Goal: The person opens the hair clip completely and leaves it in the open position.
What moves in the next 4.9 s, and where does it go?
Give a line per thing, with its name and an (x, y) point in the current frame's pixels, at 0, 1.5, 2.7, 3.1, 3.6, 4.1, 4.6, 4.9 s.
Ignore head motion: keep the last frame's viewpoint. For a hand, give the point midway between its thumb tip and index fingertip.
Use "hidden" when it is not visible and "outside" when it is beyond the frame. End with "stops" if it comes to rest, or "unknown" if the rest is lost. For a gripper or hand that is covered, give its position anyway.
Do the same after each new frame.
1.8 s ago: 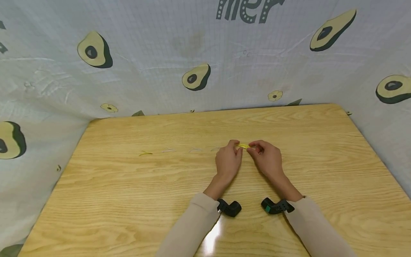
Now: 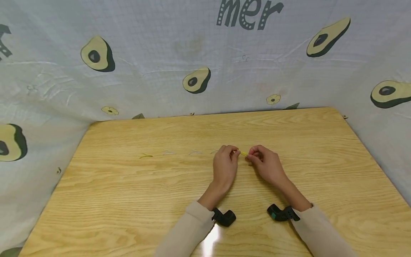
yellow snap hair clip: (243, 153) (218, 174) (218, 180) stops
left hand: (236, 151) (210, 174) (208, 181) stops
right hand: (246, 155) (220, 176) (219, 181) stops

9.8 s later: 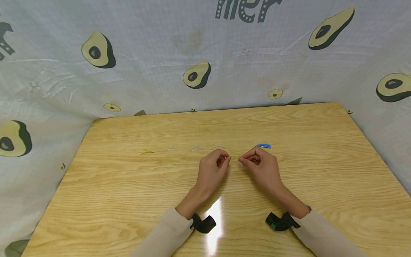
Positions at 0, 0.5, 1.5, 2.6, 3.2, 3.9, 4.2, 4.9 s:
yellow snap hair clip: (234, 157) (240, 149) (239, 146) stops
left hand: (226, 158) (231, 151) (230, 149) (229, 148) (229, 147) (254, 151) (258, 149) (256, 146)
right hand: (238, 159) (243, 150) (242, 145) (241, 145) (242, 144) (267, 144) (270, 143) (266, 146)

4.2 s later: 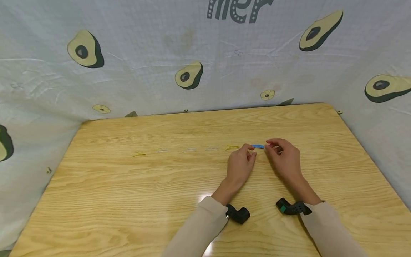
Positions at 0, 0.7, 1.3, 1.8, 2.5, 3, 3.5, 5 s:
blue snap hair clip: (258, 146) (257, 146) (258, 145) (258, 147) (253, 150) (238, 154) (223, 165) (214, 173)
left hand: (252, 151) (249, 147) (250, 145) (250, 145) (246, 150) (230, 156) (214, 166) (207, 174)
right hand: (264, 144) (259, 147) (260, 149) (261, 150) (255, 151) (240, 155) (224, 167) (217, 175)

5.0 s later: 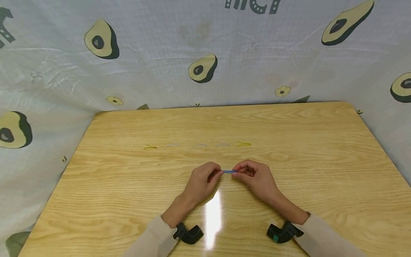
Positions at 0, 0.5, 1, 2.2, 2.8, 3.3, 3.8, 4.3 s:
blue snap hair clip: (229, 171) (229, 172) (229, 172) (229, 172) (230, 171) (231, 171) (234, 168) (245, 161)
left hand: (219, 172) (219, 173) (220, 174) (220, 174) (221, 176) (222, 176) (223, 171) (235, 163)

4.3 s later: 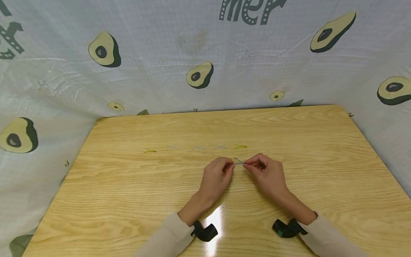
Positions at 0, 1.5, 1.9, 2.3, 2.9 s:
blue snap hair clip: (241, 162) (262, 147) stops
left hand: (231, 164) (252, 149) (251, 148) stops
right hand: (242, 165) (264, 147) stops

